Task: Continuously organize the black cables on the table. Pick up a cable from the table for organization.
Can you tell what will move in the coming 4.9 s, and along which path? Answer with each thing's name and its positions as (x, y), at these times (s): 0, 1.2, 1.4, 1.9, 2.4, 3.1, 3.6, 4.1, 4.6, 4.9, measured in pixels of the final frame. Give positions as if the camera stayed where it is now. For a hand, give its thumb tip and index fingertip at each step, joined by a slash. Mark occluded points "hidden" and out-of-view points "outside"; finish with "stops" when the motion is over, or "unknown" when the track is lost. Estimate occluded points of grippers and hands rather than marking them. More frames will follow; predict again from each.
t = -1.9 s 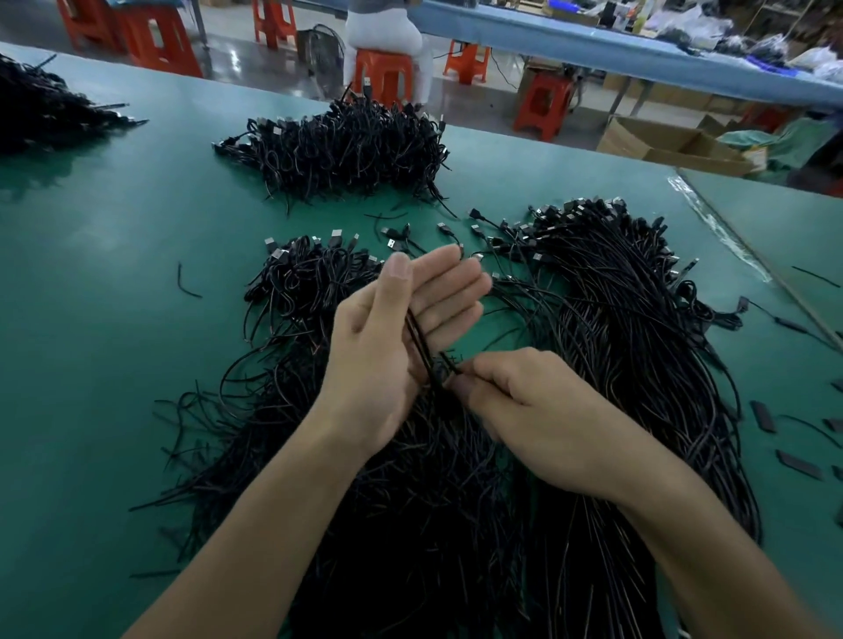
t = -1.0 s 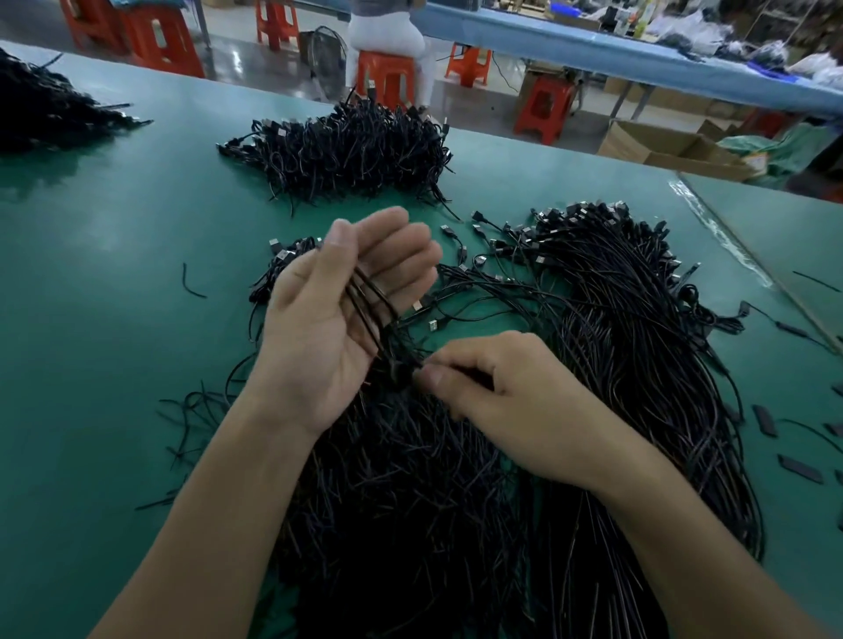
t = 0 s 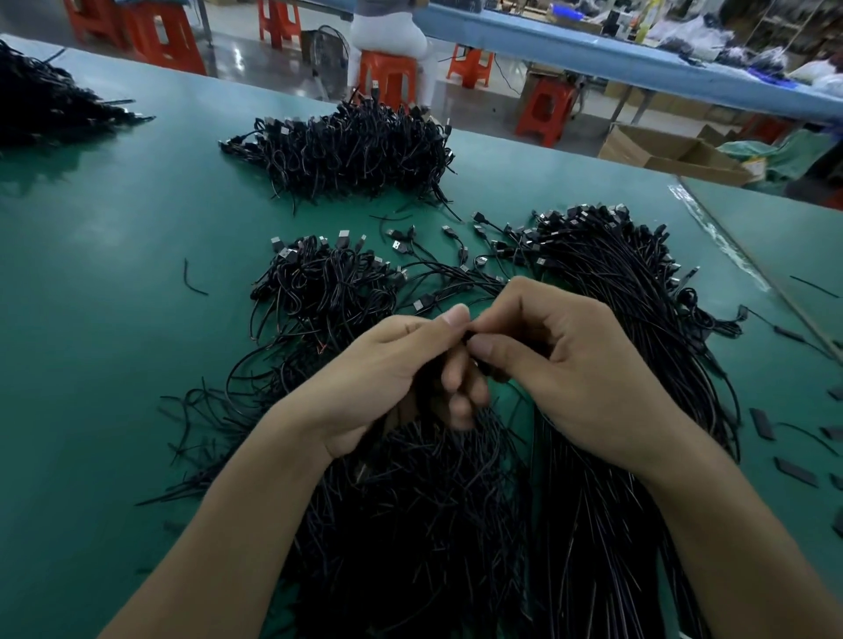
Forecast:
black USB cable: (441, 372) (407, 305) (405, 307) (436, 324) (443, 324) (429, 319) (418, 377) (420, 377) (454, 367) (443, 377)
black twist tie: hidden hidden hidden (465, 293) (438, 304) (423, 306) hidden hidden hidden hidden
left hand: (470, 309)/(455, 387) (398, 272)/(401, 342) (399, 265)/(424, 343) (427, 280)/(439, 351) (424, 265)/(489, 276) (410, 262)/(480, 280) (436, 296)/(439, 365) (446, 390)/(426, 372) (480, 409)/(459, 405) (471, 408)/(450, 412)
right hand: (470, 342)/(475, 349) (407, 428)/(428, 430) (412, 412)/(425, 416) (488, 291)/(489, 290) (444, 325)/(435, 310) (451, 325)/(445, 330) (440, 343)/(434, 354) (449, 347)/(447, 350) (445, 372)/(434, 355) (448, 380)/(428, 375)

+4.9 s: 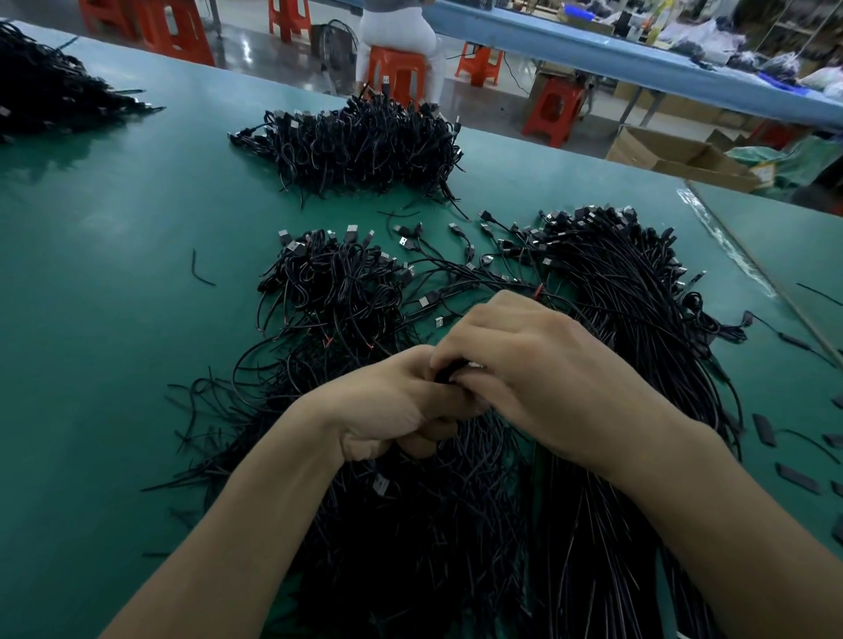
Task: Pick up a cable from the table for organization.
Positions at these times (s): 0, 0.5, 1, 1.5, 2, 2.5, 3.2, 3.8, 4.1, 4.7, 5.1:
black USB cable: (450, 373) (459, 369) (446, 363) (444, 353) (442, 359) (465, 369) (445, 372) (485, 287) (457, 298) (469, 344) (467, 304)
black twist tie: hidden hidden hidden hidden hidden hidden hidden (491, 300) (465, 296) (473, 305) (479, 310)
left hand: (477, 404)/(457, 407) (484, 392)/(482, 397) (481, 379)/(461, 399) (475, 383)/(459, 398) (485, 383)/(453, 398) (493, 398)/(486, 435) (462, 363)/(473, 360) (484, 309)/(490, 287) (480, 312)/(482, 283) (520, 337)/(515, 321) (440, 285)/(504, 306)
right hand: (455, 375)/(435, 370) (457, 336)/(447, 344) (450, 367)/(451, 363) (440, 346)/(450, 365) (447, 350)/(452, 359) (446, 372)/(436, 362) (465, 334)/(477, 339) (493, 292)/(498, 300) (475, 296)/(475, 311) (502, 295)/(490, 319) (473, 321)/(473, 336)

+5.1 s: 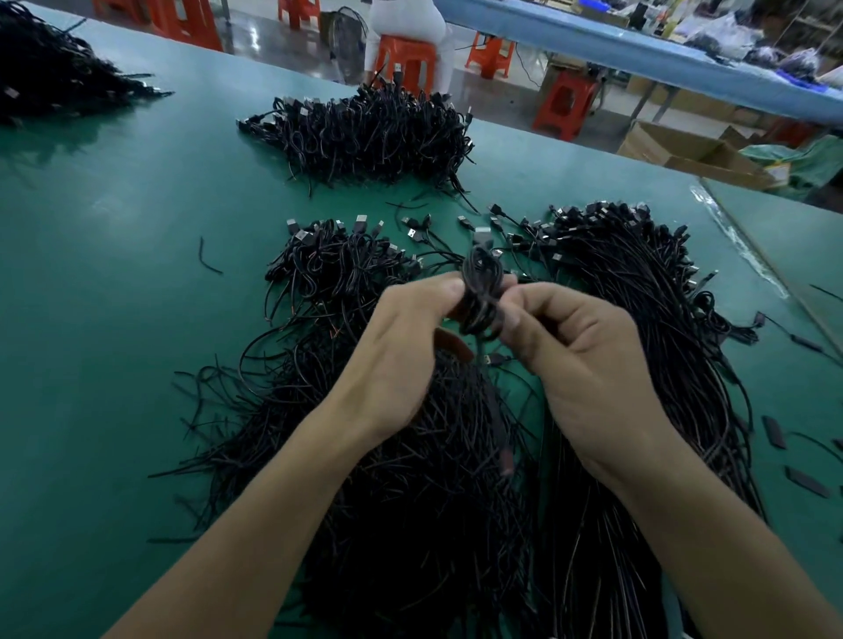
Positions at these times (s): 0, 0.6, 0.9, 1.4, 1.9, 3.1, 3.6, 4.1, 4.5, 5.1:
black USB cable: (481, 296) (518, 290) (490, 297) (481, 294) (467, 301) hidden hidden hidden hidden hidden
black USB cable: hidden hidden hidden hidden hidden (424, 321) (433, 303) (472, 290) (453, 303) (469, 334)
black twist tie: (493, 303) (490, 313) (489, 317) (487, 325) (479, 322) hidden hidden hidden hidden hidden
left hand: (453, 276)/(518, 299) (530, 360)/(540, 350) (463, 273)/(515, 333) (503, 340)/(503, 294) (479, 325)/(487, 288) (480, 261)/(489, 275) (445, 231)/(422, 249) (492, 301)/(456, 322) (468, 254)/(508, 315) (484, 276)/(470, 380)
right hand: (487, 314)/(486, 329) (532, 284)/(522, 297) (496, 308)/(490, 316) (493, 320)/(485, 337) (496, 330)/(486, 344) (423, 354)/(464, 424) (527, 339)/(531, 316) (526, 280)/(506, 312) (474, 313)/(460, 343) (502, 285)/(508, 293)

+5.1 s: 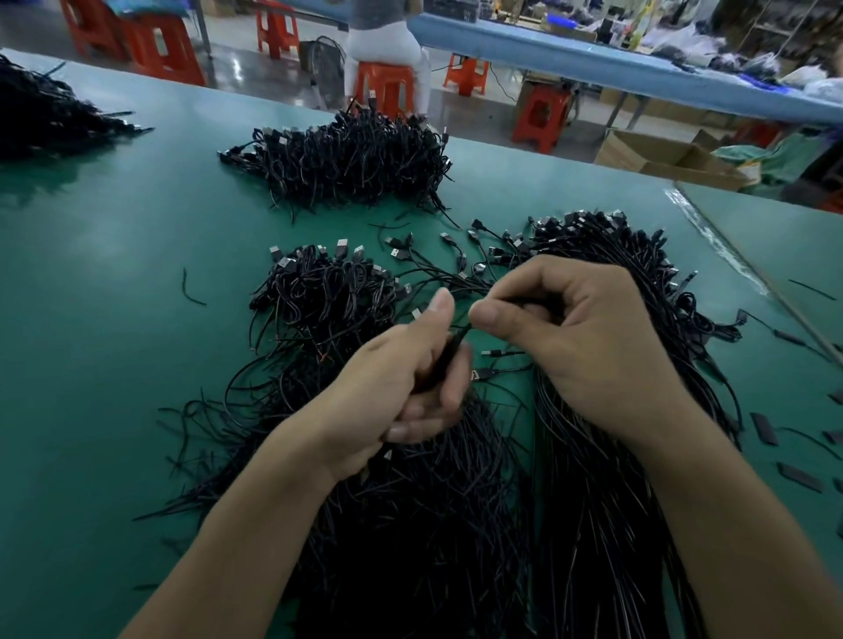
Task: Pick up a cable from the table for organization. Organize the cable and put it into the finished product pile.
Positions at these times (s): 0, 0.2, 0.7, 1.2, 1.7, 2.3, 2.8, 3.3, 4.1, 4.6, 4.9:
black USB cable: (445, 356) (396, 338) (437, 332) (398, 345) (446, 397) (463, 406) (450, 395) (400, 319) (390, 319) (427, 349) (416, 343)
black twist tie: hidden hidden hidden hidden hidden hidden hidden hidden (445, 420) (493, 284) (423, 314)
left hand: (457, 297)/(450, 402) (412, 266)/(432, 337) (464, 320)/(475, 362) (394, 265)/(444, 289) (472, 341)/(483, 410) (464, 329)/(444, 407) (455, 296)/(510, 372) (390, 271)/(391, 360) (384, 267)/(371, 339) (430, 299)/(439, 360) (413, 278)/(481, 286)
right hand: (474, 306)/(481, 313) (470, 312)/(447, 344) (453, 365)/(476, 407) (440, 348)/(433, 382) (464, 370)/(478, 379) (459, 355)/(479, 359) (441, 341)/(459, 342) (448, 469)/(477, 475) (437, 423)/(452, 435) (477, 286)/(499, 283) (422, 334)/(433, 322)

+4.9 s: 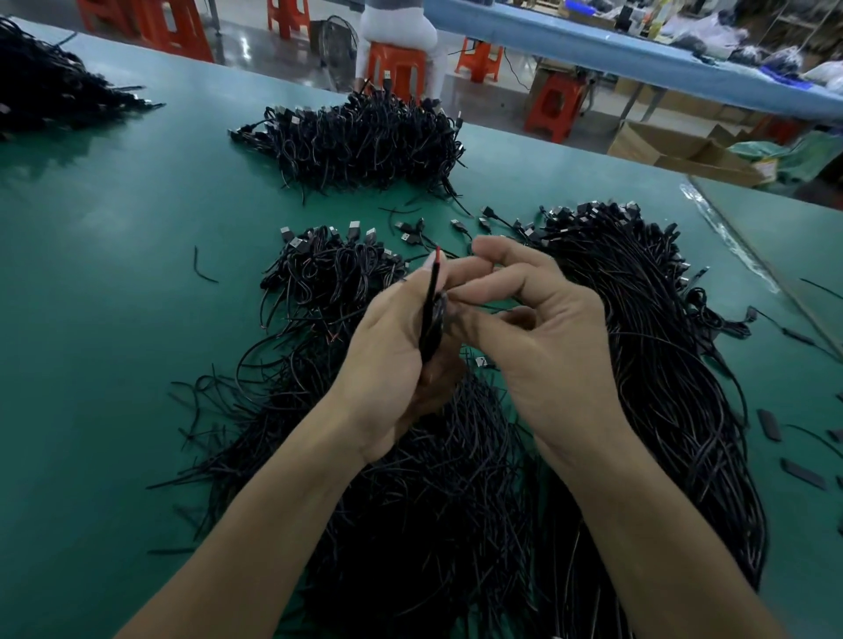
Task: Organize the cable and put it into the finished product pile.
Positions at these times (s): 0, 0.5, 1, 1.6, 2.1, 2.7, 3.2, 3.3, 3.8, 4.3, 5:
black USB cable: (432, 324) (415, 319) (426, 331) (452, 361) (457, 382) (467, 382) (477, 347) (477, 348) (473, 335) (476, 321) (473, 312)
black twist tie: (441, 295) (423, 308) (415, 323) hidden hidden hidden hidden hidden hidden hidden (476, 316)
left hand: (433, 258)/(499, 269) (421, 246)/(481, 262) (440, 276)/(434, 345) (528, 397)/(482, 408) (503, 422)/(473, 422) (497, 420)/(509, 383) (478, 350)/(509, 364) (474, 348)/(513, 351) (472, 336)/(505, 339) (465, 335)/(491, 314) (464, 318)/(493, 331)
right hand: (440, 314)/(453, 302) (448, 321)/(442, 314) (439, 335)/(440, 339) (458, 366)/(458, 363) (462, 377)/(465, 382) (457, 377)/(452, 368) (490, 349)/(484, 328) (489, 348)/(477, 338) (482, 330)/(482, 347) (466, 316)/(484, 326) (488, 310)/(494, 332)

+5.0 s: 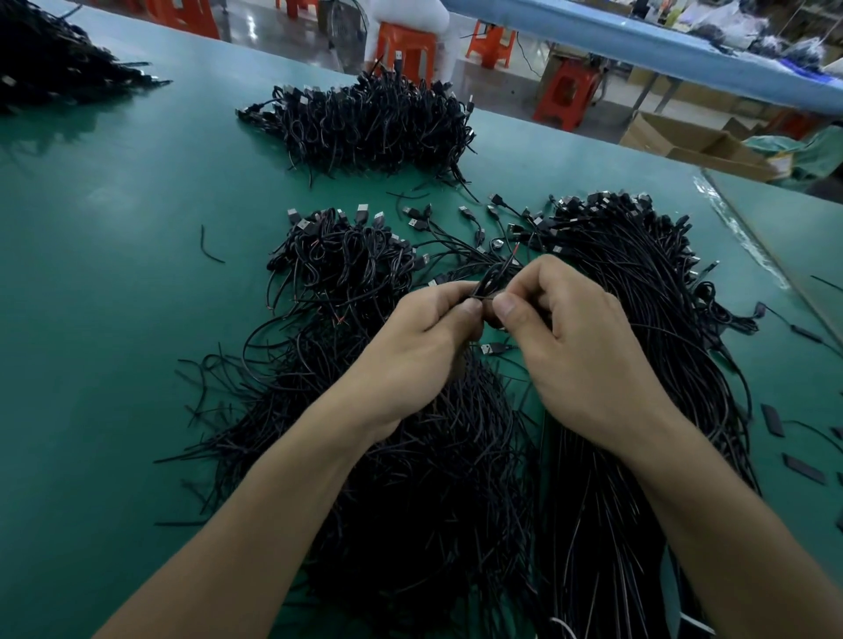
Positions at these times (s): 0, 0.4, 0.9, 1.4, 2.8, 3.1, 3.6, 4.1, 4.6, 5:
black USB cable: (482, 296) (469, 300) (461, 344) (465, 344) (502, 298) (497, 290) (475, 306) (482, 276) (492, 290) (513, 325)
black twist tie: (485, 300) (486, 301) (487, 301) (489, 301) hidden hidden hidden hidden (489, 315) (513, 341)
left hand: (472, 302)/(501, 316) (458, 297)/(482, 319) (474, 314)/(497, 340) (490, 304)/(505, 316) (456, 315)/(508, 303) (490, 304)/(515, 296) (439, 251)/(507, 293) (493, 312)/(462, 315) (489, 326)/(494, 278) (508, 341)/(532, 298)
right hand: (497, 294)/(504, 316) (486, 334)/(467, 274) (492, 326)/(484, 307) (501, 296)/(501, 301) (511, 288)/(512, 286) (497, 295)/(496, 291) (478, 320)/(470, 312) (481, 289)/(481, 289) (484, 321)/(481, 324) (511, 344)/(522, 368)

